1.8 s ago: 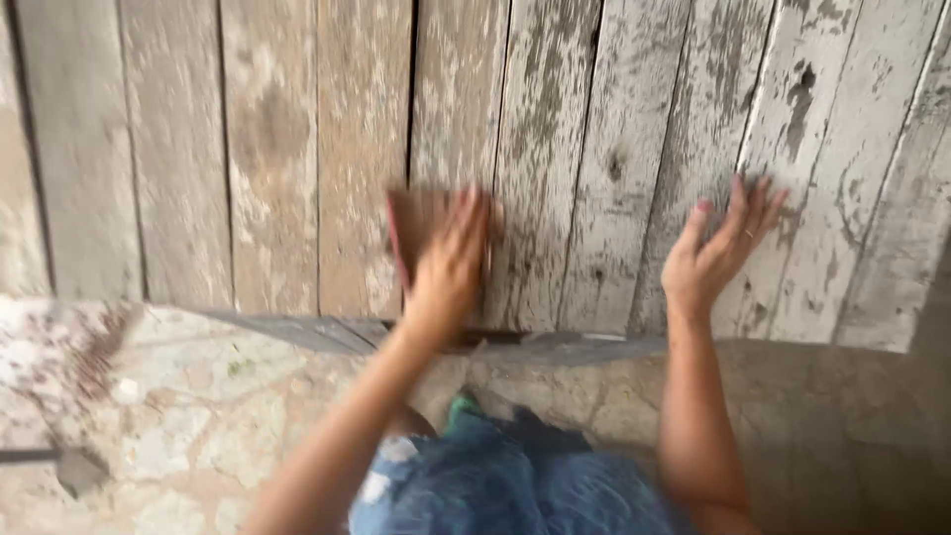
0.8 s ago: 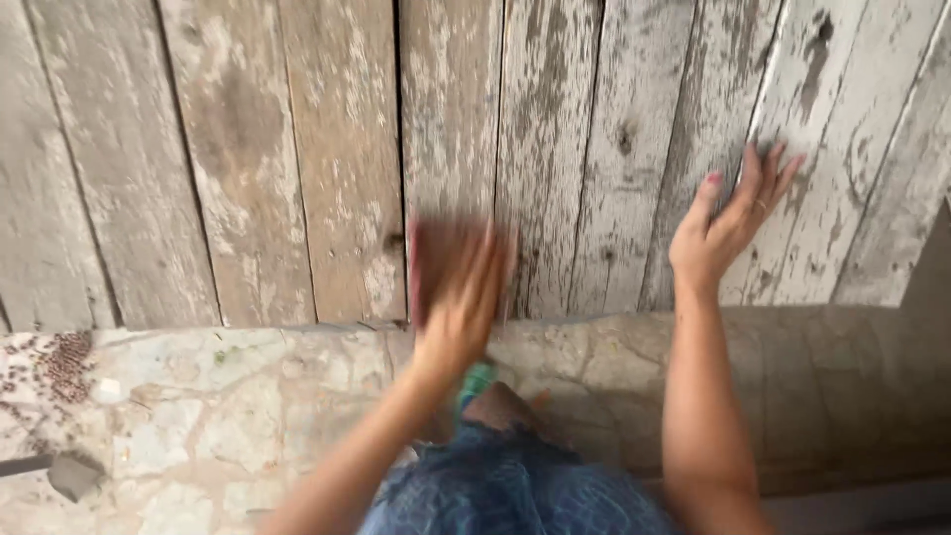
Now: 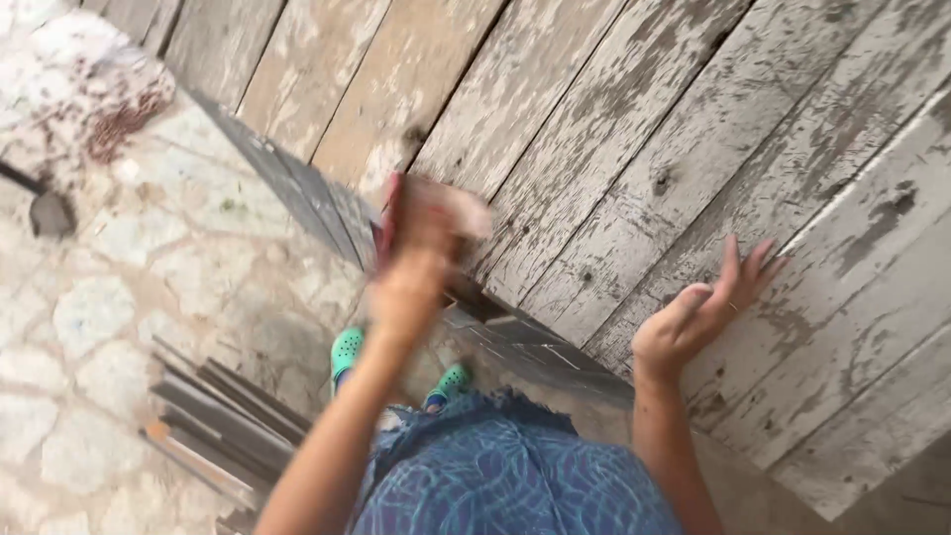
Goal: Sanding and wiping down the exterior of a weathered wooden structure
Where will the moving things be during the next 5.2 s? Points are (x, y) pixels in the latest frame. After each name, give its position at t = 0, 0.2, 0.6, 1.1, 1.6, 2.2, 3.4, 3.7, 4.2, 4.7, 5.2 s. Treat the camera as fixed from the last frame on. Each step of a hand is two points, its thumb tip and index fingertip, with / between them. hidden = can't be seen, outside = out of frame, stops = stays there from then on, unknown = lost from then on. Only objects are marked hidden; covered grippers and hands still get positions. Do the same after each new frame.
red sandpaper sheet: (431, 226) (410, 242) (431, 262) (441, 219) (511, 112) (432, 157) (139, 203) (436, 198) (591, 47) (535, 46) (507, 90)
left hand: (418, 270)/(439, 220) (409, 293)/(455, 217) (458, 282)/(479, 241) (465, 234)/(489, 202) (542, 139)/(572, 118) (428, 201)/(463, 159) (133, 216)/(154, 209) (364, 196)/(402, 223) (394, 277)/(423, 266) (296, 319)/(315, 301) (297, 327)/(307, 300)
right hand: (706, 291)/(737, 239) (704, 300)/(729, 246) (707, 295)/(727, 242) (687, 289)/(723, 238) (689, 274)/(737, 236) (697, 276)/(735, 238) (680, 268)/(719, 234) (574, 261)/(554, 242) (584, 45)/(590, 3) (477, 91)/(490, 44) (461, 121)/(468, 98)

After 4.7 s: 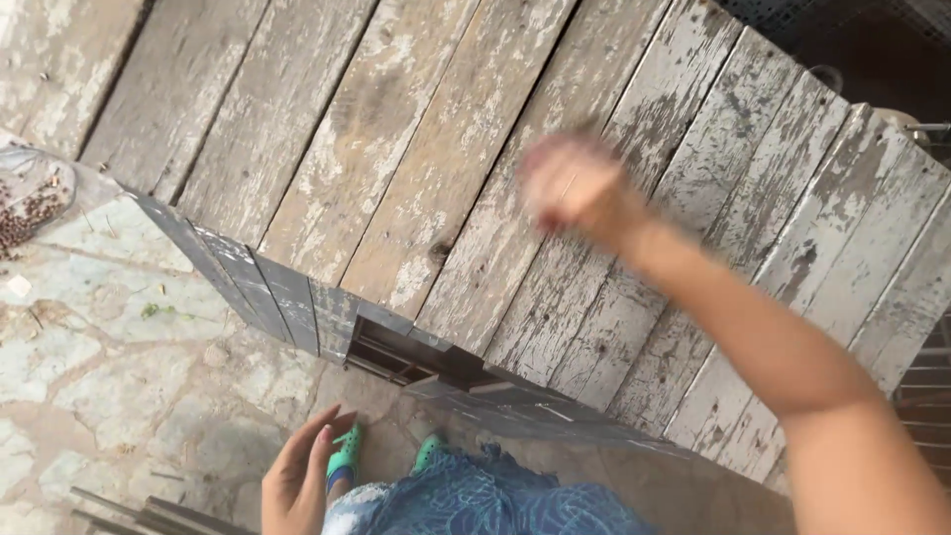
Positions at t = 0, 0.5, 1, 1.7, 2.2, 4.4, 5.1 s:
red sandpaper sheet: (566, 178) (542, 211) (592, 181) (543, 316) (550, 277) outside (533, 185)
left hand: (328, 434)/(339, 409) (333, 443)/(333, 411) (329, 458)/(319, 417) (340, 459)/(325, 419) (334, 460)/(320, 425) (361, 408)/(357, 381) (339, 437)/(326, 401)
right hand: (524, 216)/(520, 173) (501, 236)/(508, 218) (531, 246)/(528, 213) (526, 370)/(508, 347) (523, 323)/(512, 284) (643, 7)/outside (511, 186)/(505, 214)

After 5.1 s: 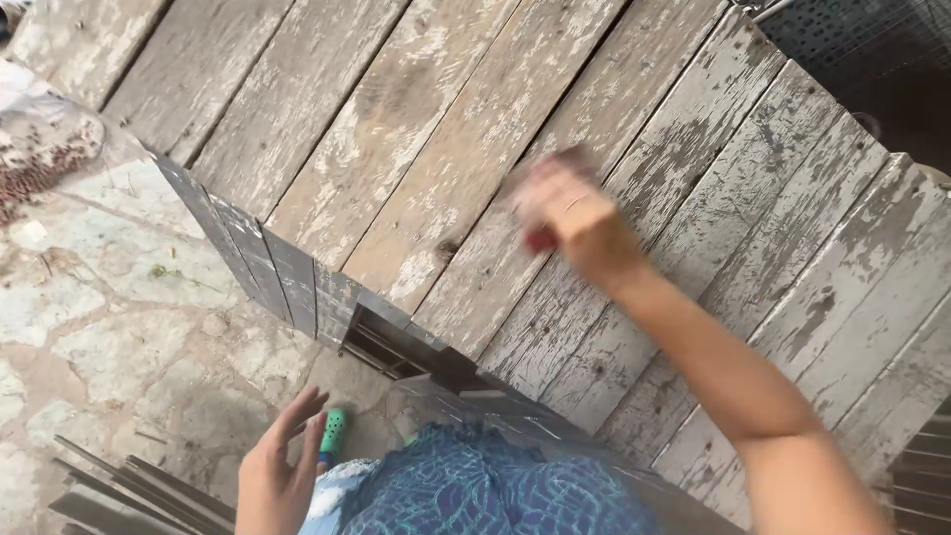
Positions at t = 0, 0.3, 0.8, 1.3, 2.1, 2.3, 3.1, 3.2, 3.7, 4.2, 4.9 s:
red sandpaper sheet: (553, 196) (501, 269) (472, 286) (488, 363) (466, 337) (479, 350) (534, 319) (577, 264) (600, 225) (572, 278) (512, 267)
left hand: (325, 423)/(317, 385) (325, 433)/(326, 407) (323, 434)/(324, 405) (320, 442)/(319, 408) (330, 445)/(331, 410) (328, 437)/(327, 402) (332, 412)/(335, 378) (328, 409)/(332, 380) (324, 416)/(326, 381) (340, 410)/(339, 379) (331, 427)/(328, 392)
right hand: (530, 195)/(520, 222) (482, 284)/(464, 271) (419, 324)/(440, 257) (474, 376)/(453, 346) (449, 356)/(425, 317) (447, 370)/(438, 331) (521, 365)/(556, 275) (551, 264)/(541, 250) (549, 269)/(562, 227) (543, 312)/(614, 254) (477, 291)/(479, 267)

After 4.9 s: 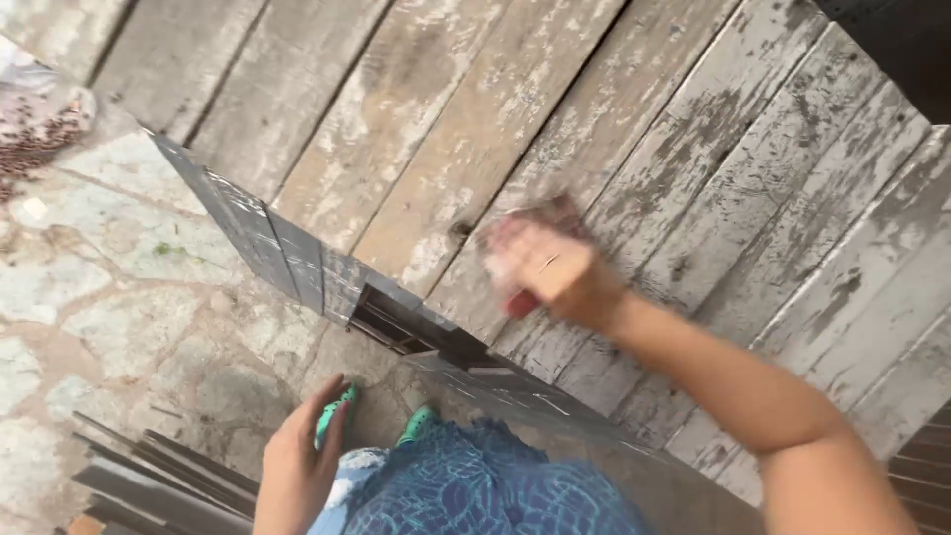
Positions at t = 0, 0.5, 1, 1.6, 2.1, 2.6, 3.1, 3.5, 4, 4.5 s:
red sandpaper sheet: (532, 251) (530, 228) (493, 270) (553, 269) (724, 47) (628, 152) (601, 207) (627, 172) (658, 135) (698, 80)
left hand: (347, 411)/(342, 376) (324, 412)/(322, 381) (323, 411)/(322, 378) (310, 406)/(312, 371) (285, 216)/(273, 166) (393, 87)/outside (385, 83)/outside (385, 82)/outside (376, 85)/outside (374, 82)/outside
right hand: (495, 277)/(497, 251) (483, 269)/(492, 247) (443, 312)/(453, 271) (502, 285)/(513, 287) (717, 38)/(705, 6) (584, 115)/(641, 97) (554, 210)/(604, 167) (592, 177)/(625, 126) (617, 134)/(657, 90) (681, 69)/(704, 24)

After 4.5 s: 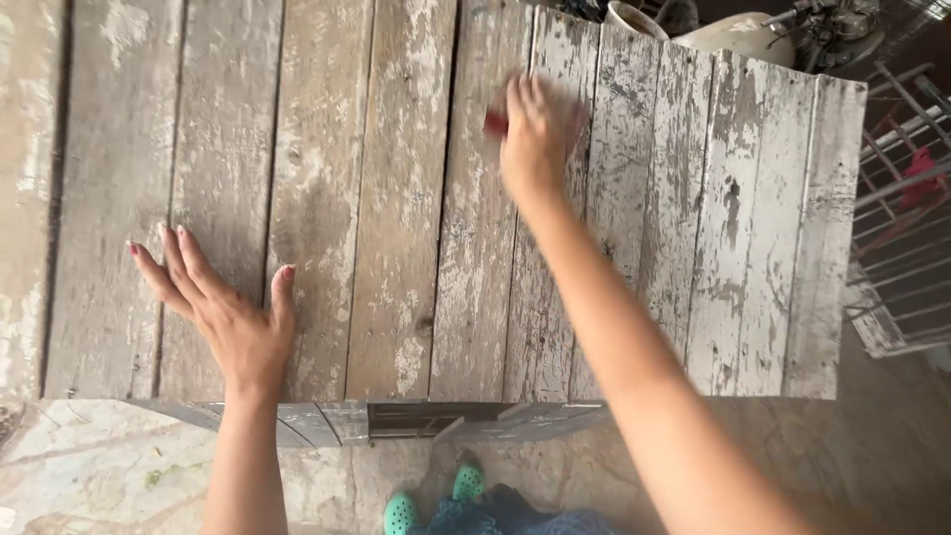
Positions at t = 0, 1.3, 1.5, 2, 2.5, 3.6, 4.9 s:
red sandpaper sheet: (535, 116) (528, 199) (531, 249) (539, 128) (527, 181) (488, 260) (511, 78)
right hand: (518, 113)/(515, 77) (502, 210)/(512, 156) (494, 265)/(516, 215) (522, 145)/(513, 92) (522, 193)/(507, 150) (472, 275)/(445, 236) (457, 38)/(512, 5)

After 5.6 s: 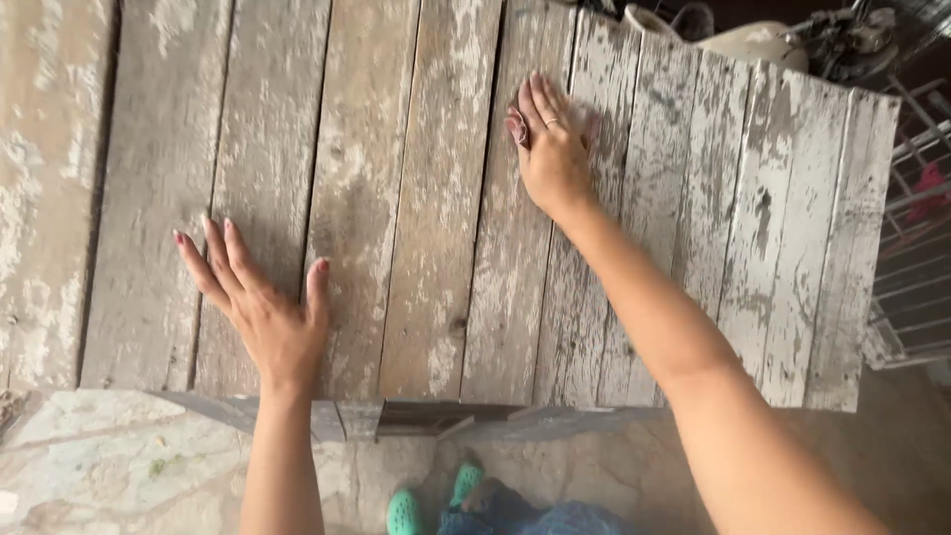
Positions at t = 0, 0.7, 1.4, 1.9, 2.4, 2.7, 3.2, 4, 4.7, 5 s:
red sandpaper sheet: (550, 128) (534, 294) (520, 306) (542, 368) (620, 282) (647, 337) (688, 401) (688, 325) (490, 351) outside
left hand: (322, 261)/(224, 220) (336, 260)/(244, 222) (332, 256)/(241, 219) (336, 251)/(241, 214) (326, 251)/(231, 216) (327, 254)/(243, 217) (548, 335)/(518, 248) (573, 374)/(509, 306) (354, 443)/(288, 408) outside
right hand: (515, 123)/(522, 85) (525, 294)/(512, 316) (493, 318)/(483, 300) (513, 390)/(513, 400) (617, 297)/(629, 262) (646, 346)/(640, 336) (691, 409)/(678, 388) (711, 321)/(683, 307) (513, 346)/(477, 337) (95, 517)/(89, 531)

